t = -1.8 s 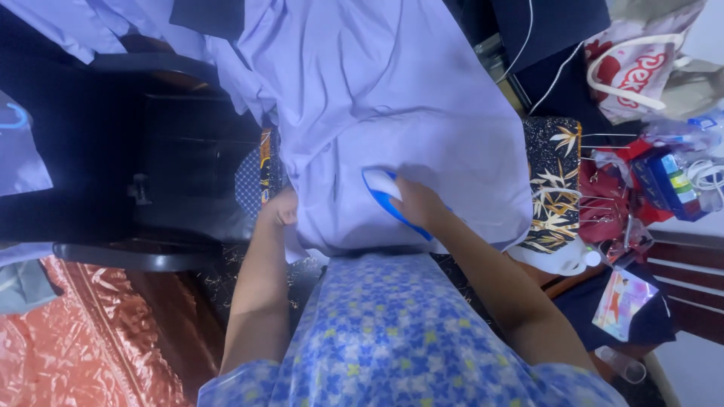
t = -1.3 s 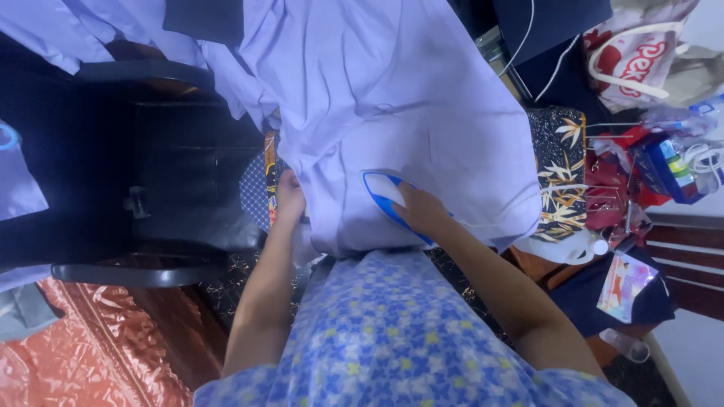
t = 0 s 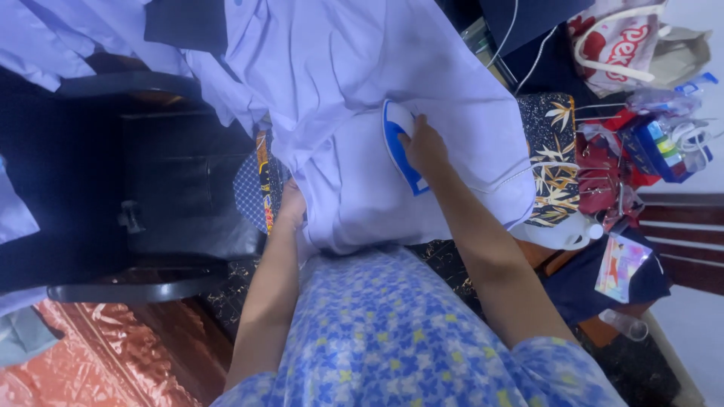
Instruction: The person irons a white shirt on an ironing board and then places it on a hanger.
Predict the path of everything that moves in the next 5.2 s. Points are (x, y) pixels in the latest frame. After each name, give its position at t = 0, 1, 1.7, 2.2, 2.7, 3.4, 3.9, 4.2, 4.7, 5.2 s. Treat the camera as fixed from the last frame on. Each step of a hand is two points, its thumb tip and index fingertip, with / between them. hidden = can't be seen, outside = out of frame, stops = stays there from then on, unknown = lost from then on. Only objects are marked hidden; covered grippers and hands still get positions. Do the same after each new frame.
blue and white iron: (404, 145) (361, 181) (392, 202) (521, 185) (454, 144) (510, 199) (520, 151) (447, 154) (382, 172) (378, 182)
white button-up shirt: (379, 119) (378, 122) (382, 118) (393, 117) (383, 115) (389, 110) (388, 112) (379, 110) (372, 112) (368, 114)
left hand: (315, 180)/(317, 175) (297, 198)/(288, 194) (304, 212)/(298, 209) (324, 193)/(291, 191) (313, 193)/(294, 189) (315, 191)/(299, 186) (314, 193)/(296, 187) (303, 190)/(290, 184) (294, 192)/(287, 185) (291, 194)/(285, 186)
right hand: (398, 138)/(416, 123) (353, 184)/(361, 162) (388, 218)/(389, 200) (515, 174)/(530, 162) (447, 146)/(458, 126) (511, 194)/(525, 183) (515, 145)/(530, 127) (443, 159)/(449, 137) (367, 175)/(372, 153) (365, 187)/(370, 165)

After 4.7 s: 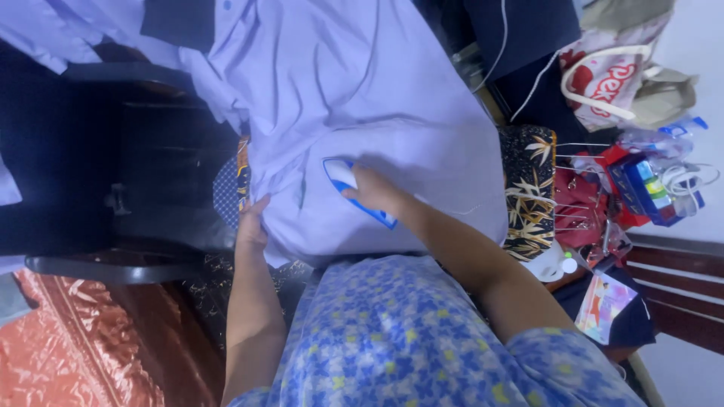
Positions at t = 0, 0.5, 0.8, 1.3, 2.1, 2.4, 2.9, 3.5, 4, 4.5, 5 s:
blue and white iron: (356, 189) (347, 198) (347, 152) (369, 221) (428, 166) (512, 180) (476, 227) (597, 172) (559, 177) (551, 173) (551, 173)
left hand: (268, 197)/(264, 189) (266, 198)/(262, 189) (269, 199)/(266, 191) (272, 196)/(268, 185) (270, 198)/(265, 189) (269, 199)/(264, 191) (270, 198)/(266, 192) (275, 192)/(261, 186) (277, 185)/(260, 180) (262, 177)/(259, 172) (281, 203)/(284, 198)
right hand: (340, 191)/(349, 169) (337, 202)/(345, 181) (341, 153)/(352, 134) (362, 227)/(370, 213) (420, 159)/(434, 144) (503, 166)/(522, 156) (463, 227)/(473, 212) (542, 174)/(561, 169) (513, 193)/(522, 177) (485, 189)/(501, 183) (543, 194)/(545, 192)

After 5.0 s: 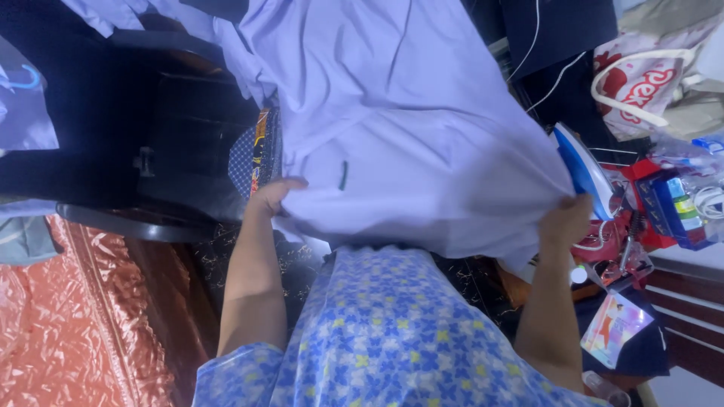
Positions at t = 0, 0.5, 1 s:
white button-up shirt: (394, 127) (397, 132) (419, 132)
left hand: (303, 185)/(306, 180) (291, 183)/(308, 174) (352, 183)/(365, 187)
right hand: (568, 200)/(571, 198) (550, 210)/(559, 201) (447, 212)/(450, 200)

